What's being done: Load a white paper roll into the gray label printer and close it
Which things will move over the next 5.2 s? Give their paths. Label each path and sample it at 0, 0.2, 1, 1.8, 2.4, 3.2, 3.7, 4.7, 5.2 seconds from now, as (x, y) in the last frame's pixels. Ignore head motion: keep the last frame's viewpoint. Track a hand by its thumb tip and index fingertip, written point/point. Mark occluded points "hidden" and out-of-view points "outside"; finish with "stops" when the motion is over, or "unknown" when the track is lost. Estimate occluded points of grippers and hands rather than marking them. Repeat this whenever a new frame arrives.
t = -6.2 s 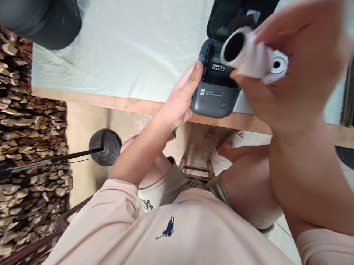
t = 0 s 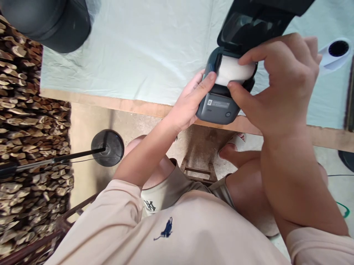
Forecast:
gray label printer: (226, 83) (227, 86) (222, 83) (226, 84) (225, 85) (230, 86) (228, 92) (224, 82) (225, 81)
white paper roll with narrow core: (235, 71) (234, 78) (220, 79) (224, 104) (221, 105) (233, 84) (233, 92) (270, 73) (270, 73)
white paper roll with wide core: (332, 56) (332, 56) (332, 56) (332, 56) (332, 56) (332, 56) (332, 56) (332, 56) (344, 42)
left hand: (211, 70)/(222, 68) (217, 74)/(228, 72) (216, 77)/(222, 77) (219, 100)/(220, 72) (198, 66)/(224, 69) (217, 74)/(232, 77) (220, 80)/(236, 76) (206, 66)/(227, 73) (208, 66)/(229, 62)
right hand: (231, 83)/(237, 68) (231, 90)/(233, 74) (222, 94)/(220, 99) unknown

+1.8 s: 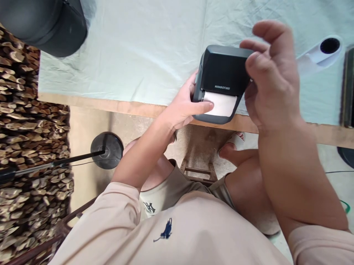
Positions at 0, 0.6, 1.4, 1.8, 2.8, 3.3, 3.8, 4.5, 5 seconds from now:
gray label printer: (221, 84) (220, 84) (224, 86) (224, 92) (219, 82) (219, 80) (221, 81) (223, 82) (224, 83)
white paper roll with narrow core: (220, 104) (218, 105) (228, 83) (229, 91) (277, 64) stops
white paper roll with wide core: (318, 57) (318, 57) (318, 57) (318, 57) (318, 57) (328, 41) hidden (236, 73) (240, 74)
left hand: (215, 100)/(215, 72) (193, 67)/(218, 69) (211, 74)/(227, 76) (214, 80)/(231, 76) (201, 67)/(222, 73) (203, 66)/(223, 62) (204, 67)/(223, 61) (211, 69)/(224, 63) (212, 70)/(221, 77)

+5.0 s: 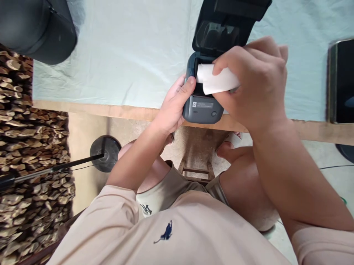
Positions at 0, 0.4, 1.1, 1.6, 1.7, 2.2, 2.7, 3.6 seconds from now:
gray label printer: (207, 85) (203, 84) (209, 83) (203, 92) (207, 92) (211, 91) (215, 96) (209, 94)
white paper roll with wide core: (217, 78) (202, 84) (207, 94) (200, 112) (198, 120) (204, 120) (212, 131) (201, 127)
left hand: (194, 73)/(204, 80) (197, 81)/(201, 77) (203, 108)/(199, 75) unknown
right hand: (219, 80)/(217, 76) (204, 102)/(207, 92) unknown

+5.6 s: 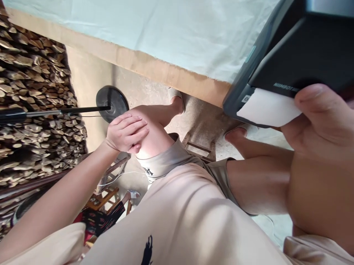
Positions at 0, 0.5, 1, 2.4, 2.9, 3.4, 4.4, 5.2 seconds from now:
gray label printer: hidden (313, 59) (321, 9) (271, 49) (279, 28) (281, 25) (278, 28) (278, 31)
white paper roll with wide core: hidden (269, 111) (284, 80) (276, 59) outside outside hidden hidden
left hand: (141, 147)/(150, 132) (149, 130)/(155, 126) outside (225, 20)/outside unknown

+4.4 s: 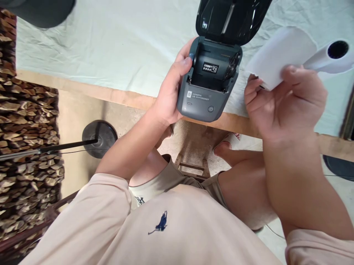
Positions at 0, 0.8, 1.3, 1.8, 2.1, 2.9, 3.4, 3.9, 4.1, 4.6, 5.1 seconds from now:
white paper roll with narrow core: (279, 59) (279, 64) (231, 58) (228, 57) (228, 53) (215, 71) (212, 85) (211, 104) (204, 110) (205, 102) (204, 98)
left hand: (191, 53)/(210, 40) (191, 53)/(213, 44) (192, 55)/(211, 32) (197, 55)/(212, 38) (196, 56)/(208, 41) (190, 66)/(210, 42) (186, 83)/(198, 41) (207, 88)/(202, 34) (195, 75)/(207, 43) (188, 43)/(217, 54) (185, 50)/(210, 54)
right hand: (278, 75)/(269, 68) (275, 69)/(272, 47) (224, 74)/(235, 60) (225, 74)/(243, 71) (221, 72)/(240, 75) (227, 70)/(227, 69) (241, 76)/(238, 71) (276, 54)/(280, 5) (216, 89)/(230, 43) unknown

